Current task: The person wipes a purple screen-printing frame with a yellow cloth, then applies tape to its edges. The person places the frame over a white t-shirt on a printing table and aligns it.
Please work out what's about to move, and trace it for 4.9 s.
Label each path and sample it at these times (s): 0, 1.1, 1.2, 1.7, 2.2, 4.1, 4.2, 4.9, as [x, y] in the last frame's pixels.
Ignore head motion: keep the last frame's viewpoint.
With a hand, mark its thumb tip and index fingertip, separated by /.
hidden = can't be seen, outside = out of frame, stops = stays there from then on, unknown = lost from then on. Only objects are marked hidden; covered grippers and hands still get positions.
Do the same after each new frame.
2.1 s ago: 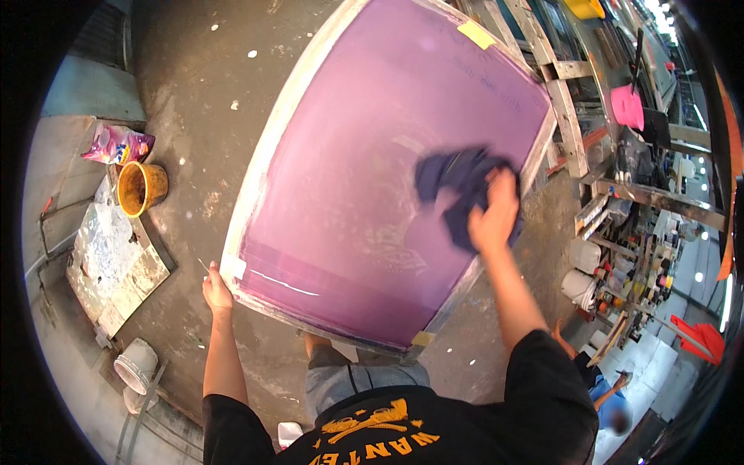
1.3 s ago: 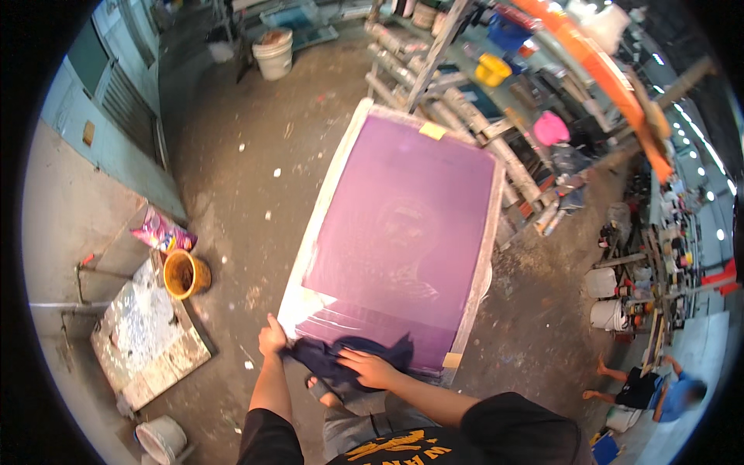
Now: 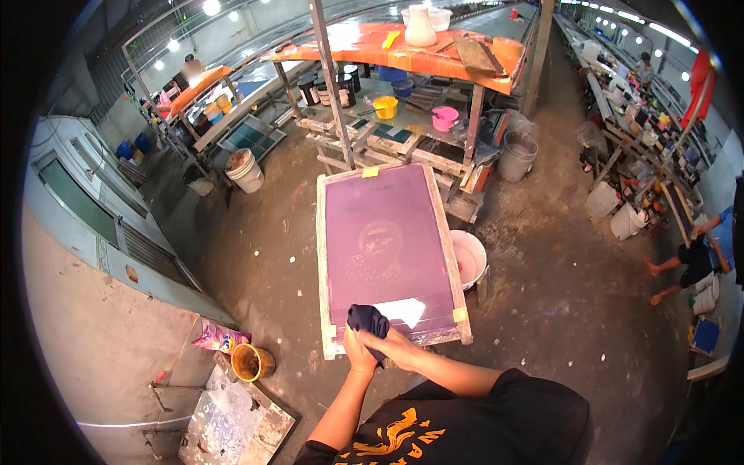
purple screen frame with portrait design: [386, 253] [386, 253] [386, 253] [386, 257] [343, 288] [208, 199] [205, 198] [164, 180]
left hand: [366, 325]/[362, 316] outside [347, 461]/outside [289, 434]/[295, 439] [328, 451]/[334, 456] [190, 278]/[196, 284] [188, 275]/[194, 281] [173, 259]/[178, 261]
right hand: [361, 333]/[357, 316] [384, 329]/[389, 338] [402, 355]/[404, 365] [395, 342]/[393, 346] [325, 360]/[328, 353] [195, 185]/[195, 183] [192, 185]/[193, 183] [154, 165]/[154, 165]

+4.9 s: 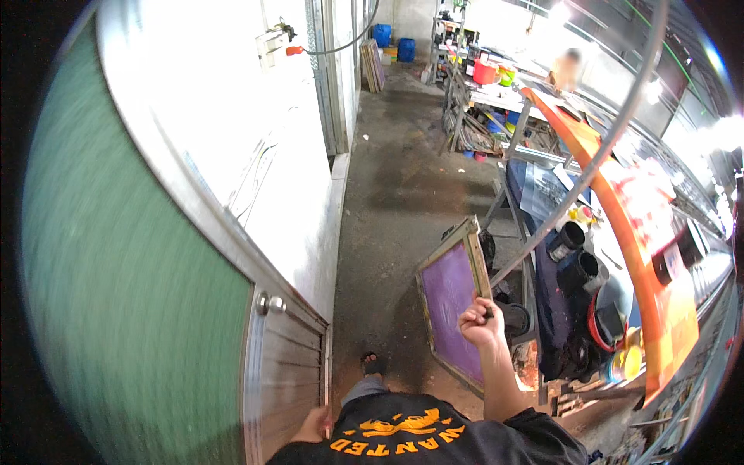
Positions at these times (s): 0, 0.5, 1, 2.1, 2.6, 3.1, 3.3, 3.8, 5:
purple screen frame with portrait design: [451, 302] [435, 152] [425, 110] [416, 69] [413, 53] [408, 45] [406, 40] [402, 36] [374, 52]
left hand: [330, 404]/[334, 413] [337, 261]/[332, 270] [330, 226]/[331, 236] [354, 121]/[352, 125] [386, 66]/[386, 69] [415, 51]/[417, 53] [416, 44]/[417, 46] [410, 39]/[408, 41] [375, 46]/[372, 48]
right hand: [481, 298]/[480, 292] [440, 169]/[442, 166] [432, 116]/[435, 117] [426, 71]/[426, 70] [424, 55]/[421, 53] [416, 43]/[411, 41] [417, 39]/[412, 37] [406, 35]/[403, 33] [404, 45]/[403, 46]

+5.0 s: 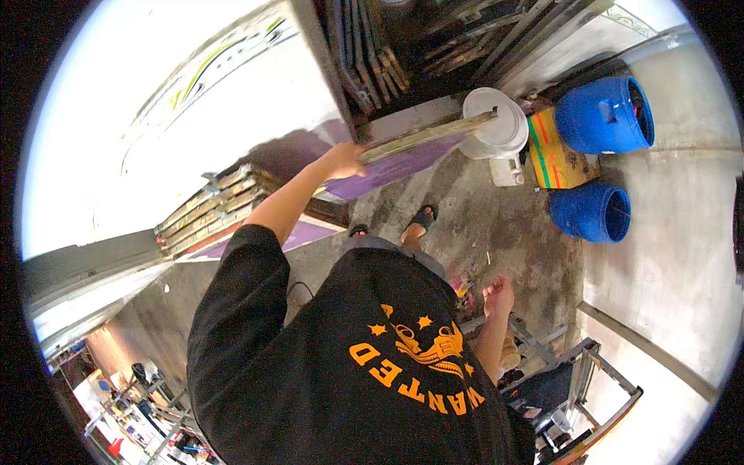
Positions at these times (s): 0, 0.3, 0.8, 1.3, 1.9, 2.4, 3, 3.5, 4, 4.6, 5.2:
purple screen frame with portrait design: [401, 157] [387, 148] [382, 138] [397, 137] [447, 152] [408, 149] [356, 148] stops
purple screen frame with reddish edge: [285, 238] [285, 238] [285, 238] [285, 238] [285, 238] [285, 238] [285, 238] [261, 234] [283, 262] [290, 273] [294, 290]
purple screen frame with white-green edge: [235, 208] [235, 208] [235, 208] [235, 208] [235, 208] [235, 208] [235, 208] [235, 208] [235, 208] [248, 240] [272, 281]
plain purple screen frame with paint-stained edges: [217, 204] [217, 204] [217, 204] [217, 204] [217, 204] [217, 204] [217, 204] [217, 204] [217, 204] [217, 204] [236, 236]
left hand: [362, 177]/[364, 159] [347, 155]/[347, 139] [354, 136]/[340, 132] [360, 126]/[355, 108] [470, 198]/[468, 190] [512, 271]/[509, 263] [465, 331]/[467, 326] [398, 344]/[403, 337] [263, 304]/[275, 298] [269, 293]/[284, 290] [261, 294]/[277, 292]
right hand: [506, 277]/[499, 276] [509, 245]/[505, 249] [491, 247]/[489, 251] [462, 279]/[466, 273] [449, 304]/[442, 304] [386, 303]/[384, 300] [302, 209]/[304, 209] [279, 249]/[268, 233] [241, 241]/[237, 232] [262, 232]/[254, 213] [259, 219]/[254, 201]

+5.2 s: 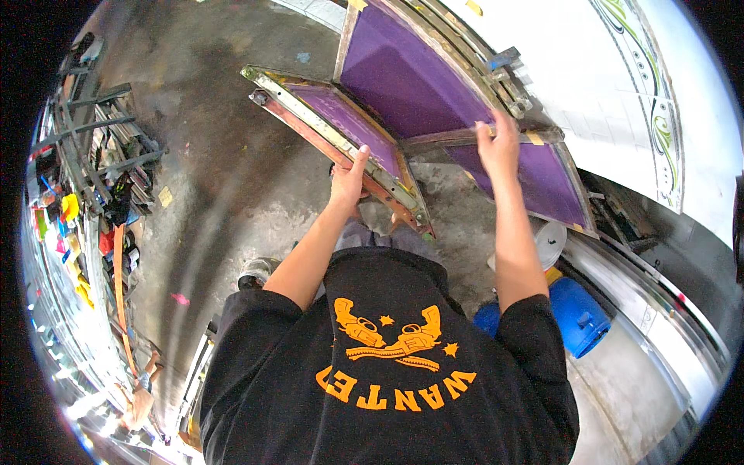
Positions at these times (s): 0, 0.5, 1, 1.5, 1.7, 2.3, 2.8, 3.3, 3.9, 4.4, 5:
purple screen frame with reddish edge: [337, 157] [327, 159] [319, 165] [324, 166] [327, 160] [328, 161] [329, 166] [324, 169] [326, 168] stops
purple screen frame with white-green edge: [346, 134] [351, 135] [335, 147] [344, 141] [346, 136] [347, 137] [348, 137] [337, 152] [332, 149] [354, 132] [356, 136]
plain purple screen frame with paint-stained edges: [413, 81] [404, 91] [354, 120] [363, 97] [363, 96] [389, 93] [371, 102] [355, 128] [336, 127] [350, 92] [439, 175]
dark purple screen frame with small emblem: [465, 49] [465, 49] [465, 49] [465, 49] [465, 49] [465, 49] [425, 69] [419, 71] [372, 112] [367, 81] [465, 167]
left hand: [367, 149]/[357, 155] [357, 144]/[350, 150] [351, 153]/[342, 161] [354, 153]/[345, 162] [354, 151]/[344, 160] [355, 151]/[345, 161] [357, 152]/[348, 163] [353, 157]/[347, 164] [352, 153]/[345, 165] [357, 147]/[346, 159] [348, 143]/[339, 154]
right hand: [476, 126]/[490, 113] [451, 155]/[467, 141] [406, 186]/[416, 163] [425, 161]/[440, 155] [428, 167]/[441, 156] [445, 144]/[462, 136] [475, 109]/[486, 105] [473, 108]/[493, 97] [390, 191]/[410, 148] [413, 159]/[432, 124] [500, 245]/[513, 218]

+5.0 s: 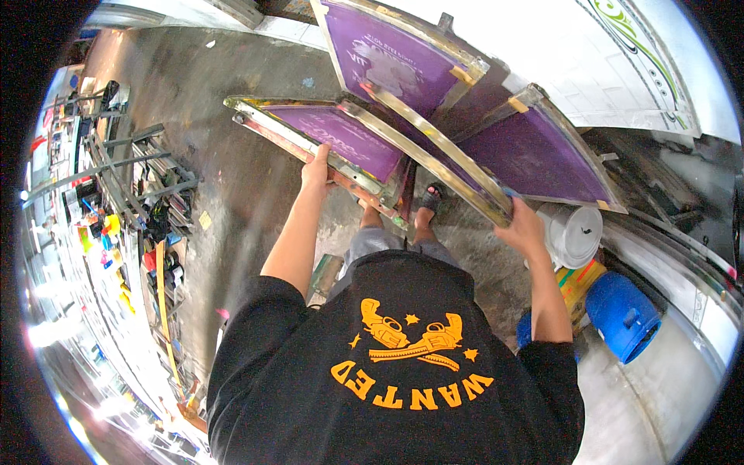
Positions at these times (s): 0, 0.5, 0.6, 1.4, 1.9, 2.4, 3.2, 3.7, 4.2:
purple screen frame with reddish edge: [316, 166] [326, 139] [331, 126] [388, 78] [388, 78] [388, 78] [388, 78] [388, 78] hidden
purple screen frame with white-green edge: [331, 137] [348, 125] [353, 117] [402, 29] [402, 29] [402, 29] [402, 29] [402, 29] hidden
plain purple screen frame with paint-stained edges: [418, 160] [498, 232] [496, 234] [489, 243] [460, 207] [387, 155] [371, 108] [362, 115] [324, 144]
dark purple screen frame with small emblem: [436, 145] [521, 217] [525, 222] [512, 233] [475, 191] [373, 107] [381, 51] [385, 69] [385, 69]
left hand: [327, 145]/[328, 158] [327, 113]/[321, 124] [329, 100]/[324, 111] [377, 97]/[374, 110] [334, 242]/[334, 250] [325, 256]/[330, 261] [302, 260]/[308, 266] [298, 253]/[304, 256] [286, 221]/[295, 226]
right hand: [498, 226]/[510, 195] [545, 300]/[558, 281] [547, 304]/[559, 287] [538, 311]/[549, 292] [539, 276]/[551, 247] [473, 188]/[481, 162] [443, 117]/[457, 82] [430, 140]/[442, 109] [372, 179]/[391, 163]

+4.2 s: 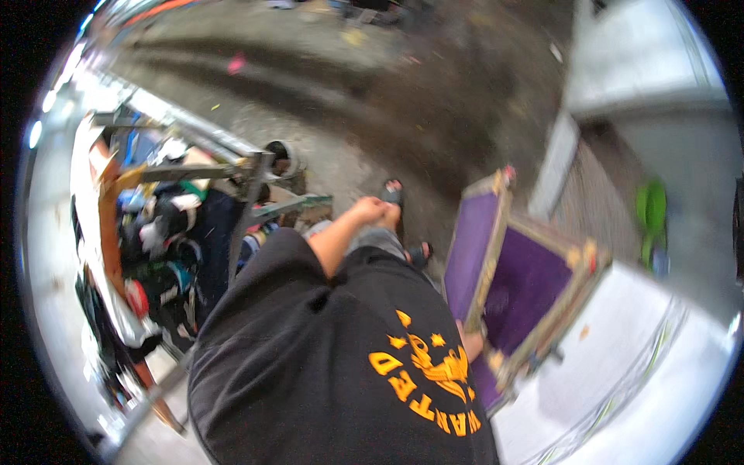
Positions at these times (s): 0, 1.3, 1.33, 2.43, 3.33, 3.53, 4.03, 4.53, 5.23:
plain purple screen frame with paint-stained edges: [474, 250] [184, 42] [181, 42] [109, 38] [129, 43] [125, 34] [123, 26] stops
left hand: [390, 206]/[381, 208] [130, 50]/[133, 50] [124, 56]/[126, 58] [93, 102]/[101, 110] [103, 90]/[105, 98] [102, 80]/[103, 88] [105, 65]/[105, 70] [107, 57]/[105, 62] [109, 53]/[105, 58]
right hand: [458, 319]/[468, 325] [309, 11]/[314, 19] [297, 8]/[304, 19] outside outside outside outside outside outside

